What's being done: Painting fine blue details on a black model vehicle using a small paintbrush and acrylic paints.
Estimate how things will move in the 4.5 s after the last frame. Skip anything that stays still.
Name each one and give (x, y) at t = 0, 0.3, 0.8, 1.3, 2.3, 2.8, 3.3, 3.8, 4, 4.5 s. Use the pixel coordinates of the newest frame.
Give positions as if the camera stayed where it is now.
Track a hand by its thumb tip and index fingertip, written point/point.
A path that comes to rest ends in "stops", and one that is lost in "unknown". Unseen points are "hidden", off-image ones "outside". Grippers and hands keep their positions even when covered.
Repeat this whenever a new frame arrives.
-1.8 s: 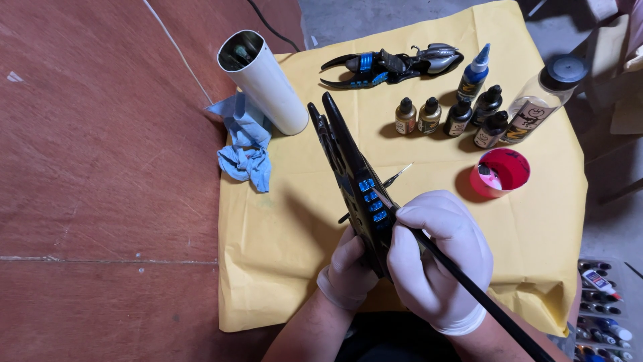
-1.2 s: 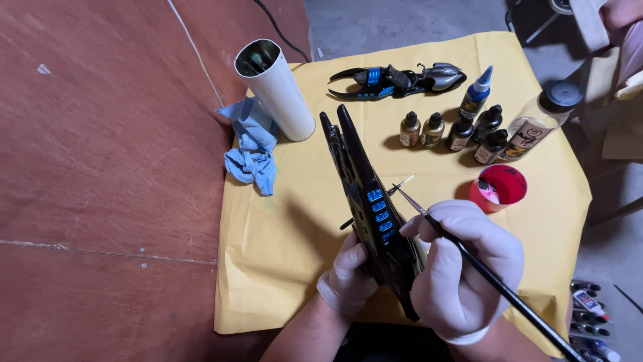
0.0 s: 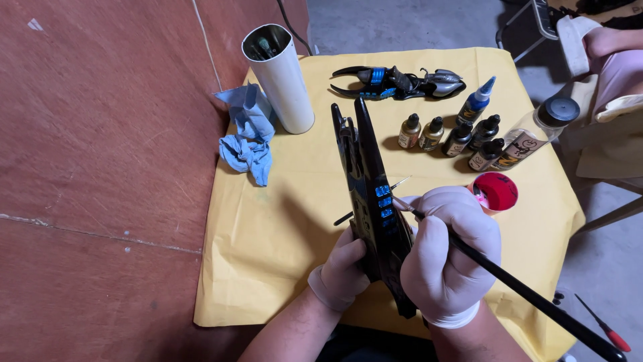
long black paintbrush: (502, 276) (502, 277) (500, 276) (499, 276) (502, 276) (596, 211) (521, 191) (566, 193) (586, 221) (508, 274)
left hand: (378, 250)/(399, 247) (376, 251)/(400, 243) (379, 251)/(399, 246) (376, 251)/(399, 239) (372, 249)/(400, 231) (368, 252)/(408, 232) (371, 246)/(410, 235) (368, 248)/(409, 232) (365, 247)/(407, 232) (367, 244)/(413, 219)
right hand: (436, 215)/(428, 223) (435, 214)/(423, 226) (434, 215)/(424, 225) (433, 215)/(422, 226) (435, 218)/(423, 227) (551, 200)/(545, 192) (504, 187)/(502, 187) (531, 192)/(531, 190) (571, 228)/(573, 201) (456, 245)/(466, 233)

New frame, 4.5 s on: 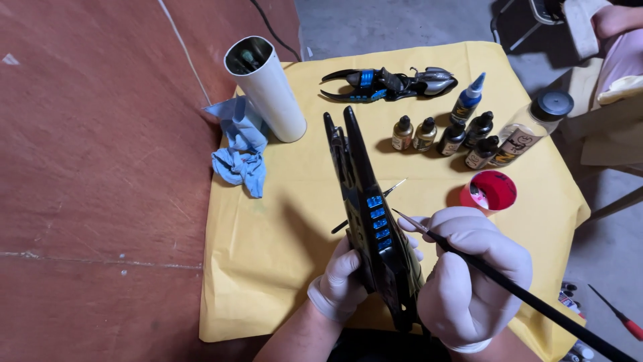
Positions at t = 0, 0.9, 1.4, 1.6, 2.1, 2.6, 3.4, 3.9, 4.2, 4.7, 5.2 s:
long black paintbrush: (505, 285) (476, 289) (474, 290) (473, 289) (473, 289) (473, 290) (476, 289) (476, 287) (481, 289) (488, 294) (482, 293)
left hand: (360, 257)/(408, 226) (361, 245)/(396, 225) (366, 248)/(397, 228) (365, 247)/(397, 222) (371, 249)/(398, 239) (374, 249)/(399, 232) (357, 247)/(395, 220) (372, 246)/(399, 228) (358, 246)/(395, 223) (354, 247)/(398, 227) (358, 247)/(396, 229)
right hand: (450, 255)/(460, 242) (414, 240)/(422, 232) (410, 241)/(418, 231) (409, 241)/(417, 230) (410, 241)/(416, 230) (410, 241)/(418, 231) (413, 241)/(420, 229) (412, 238)/(415, 228) (417, 242)/(422, 230) (421, 248)/(428, 238) (415, 243)/(422, 237)

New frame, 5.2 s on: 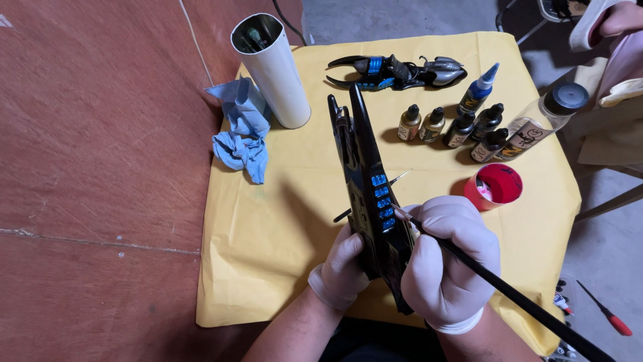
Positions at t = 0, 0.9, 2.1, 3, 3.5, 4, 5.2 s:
long black paintbrush: (496, 284) (496, 284) (491, 291) (485, 292) (484, 292) (484, 292) (480, 296)
right hand: (428, 232)/(435, 226) (426, 234)/(432, 226) (431, 244)/(438, 238) (421, 244)/(427, 234) (421, 242)/(425, 235) (421, 244)/(427, 236) (423, 253)/(431, 244)

